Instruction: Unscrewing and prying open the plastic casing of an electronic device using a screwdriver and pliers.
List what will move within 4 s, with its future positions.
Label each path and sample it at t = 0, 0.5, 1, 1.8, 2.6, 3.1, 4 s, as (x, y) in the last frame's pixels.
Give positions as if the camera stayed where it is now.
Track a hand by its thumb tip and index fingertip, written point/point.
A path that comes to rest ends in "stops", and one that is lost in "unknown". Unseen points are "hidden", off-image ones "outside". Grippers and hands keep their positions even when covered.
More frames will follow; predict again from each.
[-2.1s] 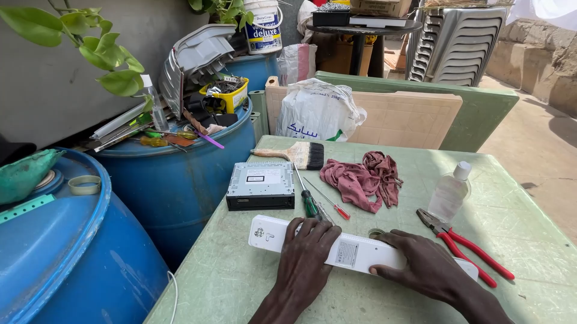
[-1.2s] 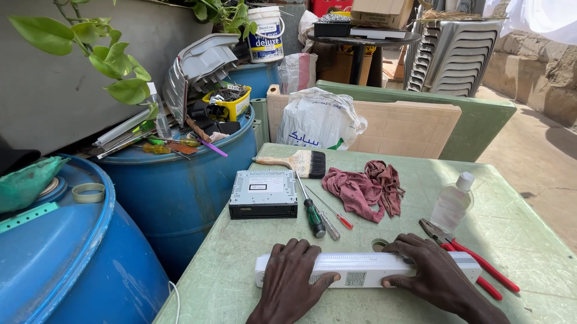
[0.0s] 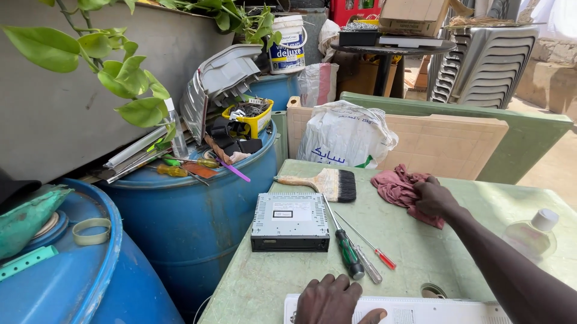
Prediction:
long white plastic electronic device: (397, 311) (408, 319) outside (418, 323) (419, 322) (416, 322) outside
crumpled dusty-red cloth: (408, 193) (420, 193) stops
red-handled screwdriver: (371, 245) (371, 245) (377, 240) (376, 248) (420, 237) outside outside
left hand: (384, 311)/(352, 297) (375, 302)/(360, 283) (376, 307)/(362, 299) (376, 306)/(364, 297) (376, 305)/(362, 298) outside/(427, 304) outside/(432, 307)
right hand: (419, 202)/(413, 197) (379, 241)/(379, 230) (391, 264)/(384, 243) (386, 271)/(399, 263) (422, 238)/(430, 254) outside outside

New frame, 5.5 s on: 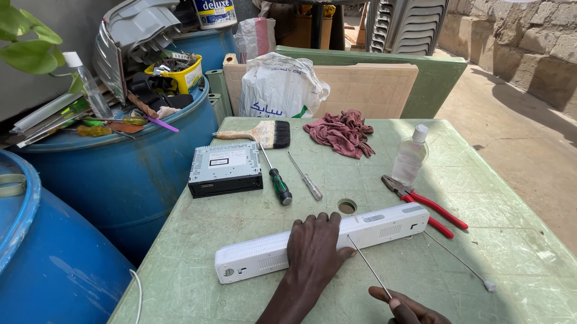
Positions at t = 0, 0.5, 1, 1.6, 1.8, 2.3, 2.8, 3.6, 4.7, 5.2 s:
red-handled screwdriver: hidden (383, 290) (391, 294) (392, 270) (384, 252) (372, 222) (382, 225) (376, 226) (373, 233) (374, 226)
left hand: (354, 251)/(335, 226) (356, 252)/(336, 225) (354, 251)/(335, 226) (351, 246)/(333, 226) (351, 246)/(336, 220) (351, 243)/(332, 226) (350, 244)/(334, 222) (350, 245)/(334, 223) (345, 225)/(354, 223) (347, 224)/(341, 225)

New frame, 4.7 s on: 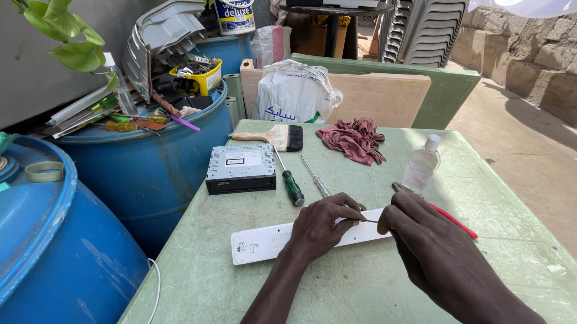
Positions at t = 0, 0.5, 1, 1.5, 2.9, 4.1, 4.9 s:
red-handled screwdriver: (386, 223) (387, 217) (388, 226) (393, 222) (395, 222) (357, 226) (414, 225)
left hand: (357, 220)/(366, 219) (358, 220)/(353, 221) (359, 221)/(357, 221) (358, 220)/(359, 220) (358, 220)/(365, 215) (359, 220)/(352, 220) (359, 230)/(359, 208)
right hand: (389, 227)/(382, 230) (396, 225)/(388, 213) (388, 232)/(400, 206) (392, 234)/(394, 193) (403, 227)/(401, 216) (381, 245)/(373, 221) (417, 227)/(408, 233)

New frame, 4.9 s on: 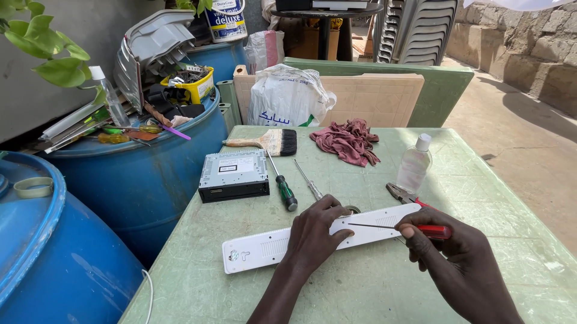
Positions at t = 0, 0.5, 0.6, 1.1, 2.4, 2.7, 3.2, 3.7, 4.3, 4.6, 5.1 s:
red-handled screwdriver: (401, 229) (397, 232) (394, 233) (385, 234) (374, 235) (386, 232) (383, 230) (376, 237) (400, 258) (390, 270) (376, 299)
left hand: (351, 233)/(351, 211) (350, 234)/(350, 211) (350, 234)/(350, 212) (349, 234)/(349, 212) (349, 235)/(347, 214) (348, 235)/(347, 214) (349, 235)/(347, 214) (349, 235)/(348, 213) (350, 231)/(336, 216) (352, 233)/(337, 219) (351, 236)/(334, 222)
right hand: (404, 230)/(397, 237) (402, 232)/(387, 240) (397, 234)/(385, 240) (383, 236)/(377, 240) (380, 243)/(373, 235) (393, 240)/(391, 238) (389, 238)/(388, 237) (383, 244)/(376, 240) (407, 266)/(403, 268) (394, 276)/(389, 272) (376, 292)/(349, 291)

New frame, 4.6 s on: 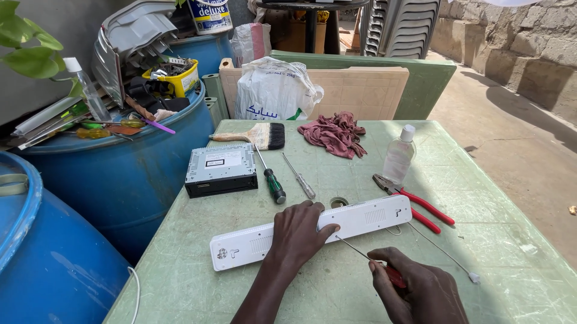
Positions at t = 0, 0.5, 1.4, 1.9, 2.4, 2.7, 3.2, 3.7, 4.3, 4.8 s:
red-handled screwdriver: (373, 261) (361, 289) (366, 286) (371, 283) (373, 274) (373, 261) (366, 257) (367, 258) (366, 248) (367, 247)
left hand: (337, 227)/(323, 213) (336, 229)/(320, 216) (336, 233)/(323, 219) (336, 240)/(335, 207) (322, 240)/(343, 228) (326, 242)/(340, 207) (325, 242)/(339, 239) (328, 241)/(337, 236) (327, 242)/(342, 231) (331, 242)/(340, 237)
right hand: (377, 267)/(372, 263) (361, 283)/(336, 283) (364, 285)/(346, 279) (379, 272)/(375, 277) (373, 274)/(385, 267) (378, 264)/(384, 256) (378, 269)/(363, 266) (377, 267)/(370, 262) (363, 264)/(373, 244) (372, 263)/(365, 242)

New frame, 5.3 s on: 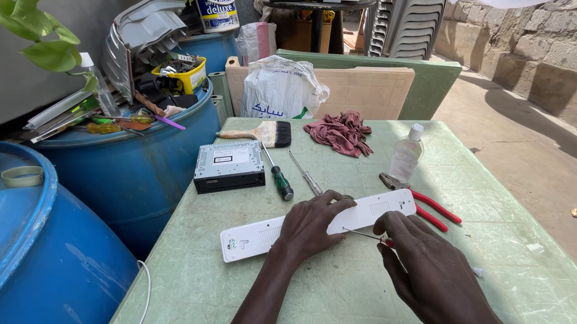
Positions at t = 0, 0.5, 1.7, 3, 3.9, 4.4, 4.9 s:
red-handled screwdriver: (380, 239) (376, 233) (368, 203) (374, 203) (370, 201) (362, 209) (370, 206)
left hand: (343, 237)/(354, 202) (336, 240)/(345, 201) (348, 229)/(345, 225) (339, 212)/(354, 197) (333, 219)/(347, 219) (333, 220)/(347, 224) (343, 226)/(348, 224)
right hand: (380, 249)/(382, 239) (380, 238)/(377, 239) (353, 204)/(368, 203) (380, 205)/(373, 209) (374, 205)/(370, 208) (355, 204)/(368, 211) (357, 210)/(370, 201)

